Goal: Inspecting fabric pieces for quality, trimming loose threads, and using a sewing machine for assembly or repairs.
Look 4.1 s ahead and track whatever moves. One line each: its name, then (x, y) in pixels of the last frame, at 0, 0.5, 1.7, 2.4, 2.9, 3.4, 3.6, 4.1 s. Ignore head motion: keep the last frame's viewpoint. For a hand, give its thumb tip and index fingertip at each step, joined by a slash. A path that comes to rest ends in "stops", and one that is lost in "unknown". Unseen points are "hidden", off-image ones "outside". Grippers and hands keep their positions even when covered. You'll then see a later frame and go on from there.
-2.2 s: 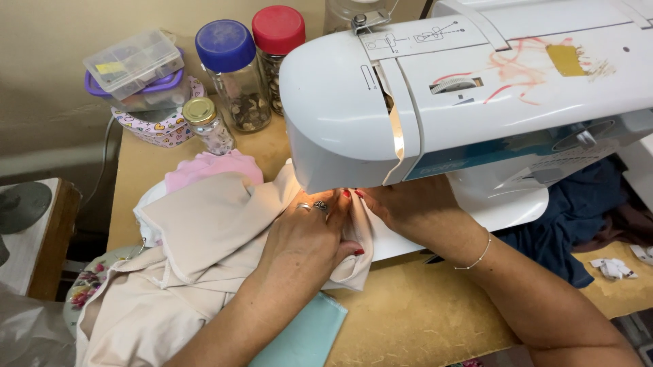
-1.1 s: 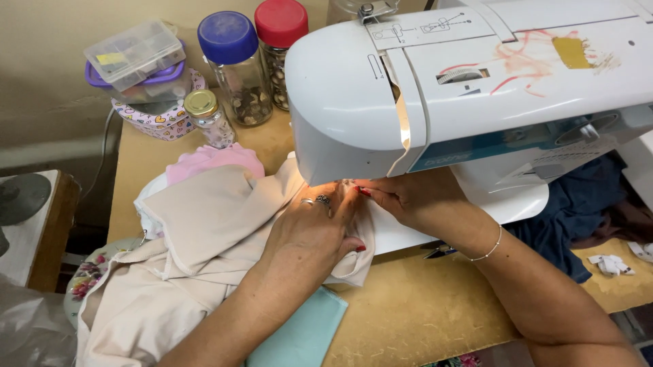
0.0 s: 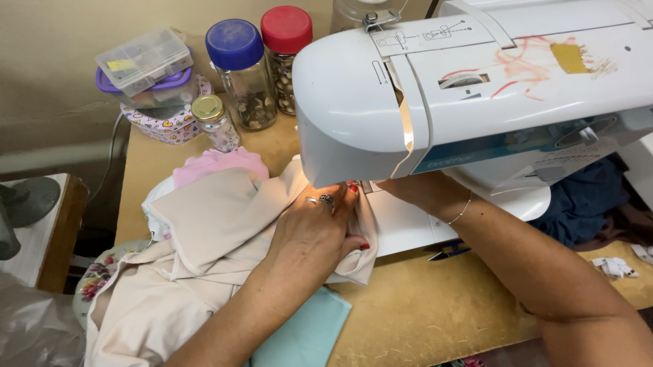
beige garment: (206, 248) (207, 246) (197, 271) (191, 265) (189, 263) (192, 265) (191, 266) (197, 255)
left hand: (363, 243)/(355, 190) (368, 240)/(356, 187) (336, 252)/(321, 218) (331, 250)/(321, 198) (330, 255)/(318, 197) (346, 223)/(323, 199) (342, 226)/(322, 189) (359, 209)/(315, 143)
right hand: (395, 166)/(408, 186) (402, 163)/(406, 186) (336, 222)/(351, 209) (332, 218)/(338, 213) (333, 237)/(345, 231) (338, 267)/(340, 247) (338, 268)/(340, 246) (351, 249)/(354, 224)

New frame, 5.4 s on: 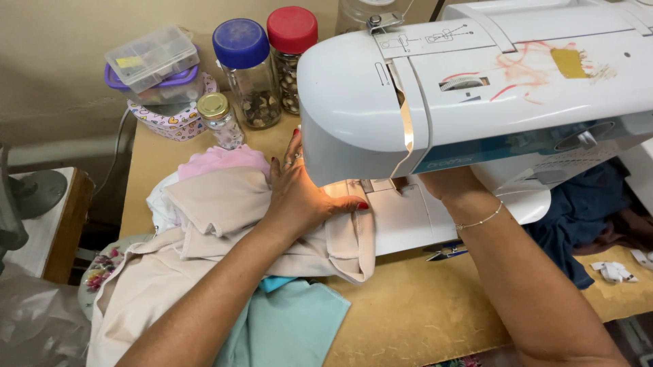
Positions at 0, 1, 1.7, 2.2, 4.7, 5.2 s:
beige garment: (209, 245) (212, 244) (213, 243) (213, 240) (207, 247) (201, 264)
small metal magnetic seam guide: (400, 183) (383, 183) (374, 185) (373, 185) (366, 196) (366, 196)
left hand: (370, 202)/(335, 153) (372, 202)/(331, 152) (370, 203)/(328, 148) (373, 203)/(326, 146) (342, 204)/(318, 186) (333, 269)/(333, 241)
right hand: (396, 138)/(393, 157) (391, 181)/(393, 180) (377, 186)/(382, 177) (377, 183)/(384, 160) outside/(650, 196) unknown

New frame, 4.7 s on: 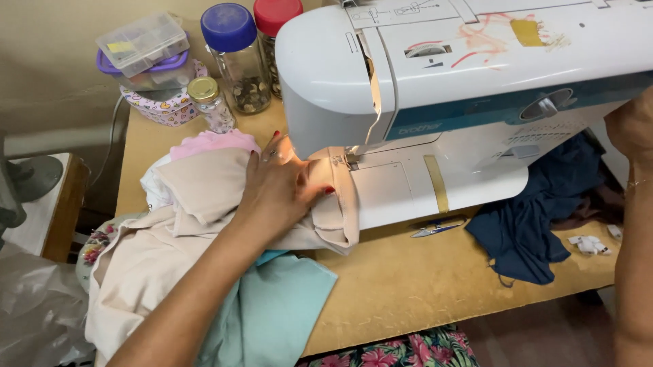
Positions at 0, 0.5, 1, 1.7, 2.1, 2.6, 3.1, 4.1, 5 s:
beige garment: (199, 226) (192, 239) (199, 247) (192, 246) (199, 238) (201, 238) (197, 244) stops
left hand: (331, 184)/(308, 169) (321, 246)/(321, 219) (328, 252)/(329, 250) (315, 234)/(327, 219) (332, 251)/(329, 259) (321, 257)/(331, 237) (313, 262)/(332, 267) (329, 247)/(329, 235) (348, 305)/(345, 230)

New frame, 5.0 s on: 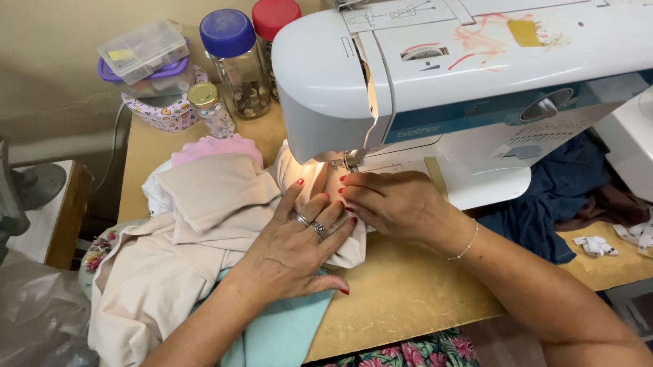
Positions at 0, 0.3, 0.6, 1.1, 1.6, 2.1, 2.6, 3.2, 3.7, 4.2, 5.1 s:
beige garment: (202, 234) (203, 229) (200, 217) (209, 212) (208, 212) (211, 211) (210, 216) (207, 220) (195, 224) (188, 231) (201, 226)
left hand: (355, 294)/(350, 219) (354, 281)/(346, 214) (358, 281)/(337, 209) (364, 289)/(343, 198) (364, 280)/(344, 198) (367, 276)/(347, 194) (369, 272)/(344, 186) (363, 267)/(341, 179) (355, 253)/(342, 178) (353, 243)/(330, 183) (319, 232)/(334, 229)
right hand: (351, 204)/(349, 194) (350, 200)/(349, 185) (351, 199)/(342, 182) (356, 202)/(346, 183) (356, 202)/(348, 184) (359, 199)/(348, 179) (359, 201)/(349, 178) (363, 200)/(351, 182) (363, 202)/(344, 178) (358, 211)/(343, 181) (357, 214)/(345, 184)

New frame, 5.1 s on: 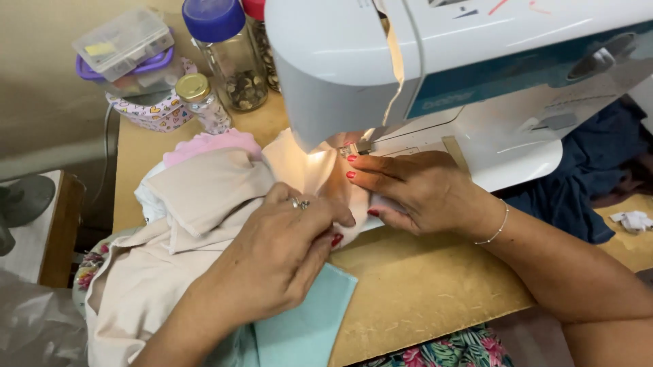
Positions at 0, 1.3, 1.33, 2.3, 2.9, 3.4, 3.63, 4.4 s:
beige garment: (196, 234) (200, 237) (199, 238) (197, 237) (196, 234) (198, 232) (196, 232) (185, 246)
left hand: (330, 232)/(347, 228) (367, 269)/(356, 188) (366, 270)/(357, 188) (364, 262)/(354, 179) (363, 257)/(351, 174) (364, 256)/(352, 173) (363, 256)/(351, 173) (362, 239)/(336, 162)
right hand: (369, 208)/(354, 176) (384, 217)/(382, 213) (384, 216)/(383, 213) (380, 210)/(370, 201) (370, 211)/(365, 195) (369, 212)/(367, 197) (368, 212)/(365, 195) (360, 217)/(351, 190)

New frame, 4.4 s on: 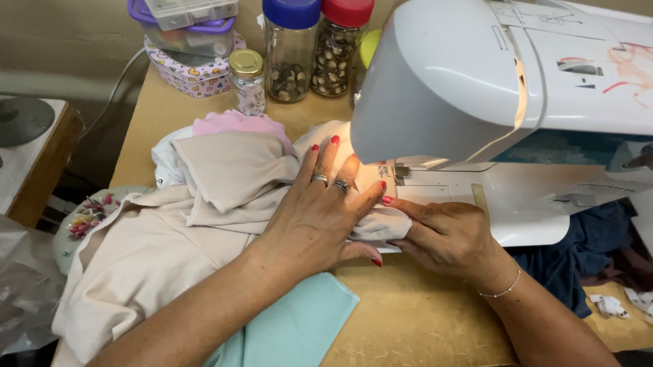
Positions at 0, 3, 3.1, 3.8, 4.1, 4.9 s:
beige garment: (204, 224) (248, 282) (248, 284) (232, 282) (241, 307) (238, 297)
left hand: (380, 264)/(381, 183) outside outside (351, 308)/(366, 258) (311, 319)/(324, 325) (302, 324)/(301, 321)
right hand: (391, 242)/(389, 213) outside (636, 237)/(597, 236) (382, 271)/(383, 271) (380, 303)/(370, 289) (374, 293)/(374, 292)

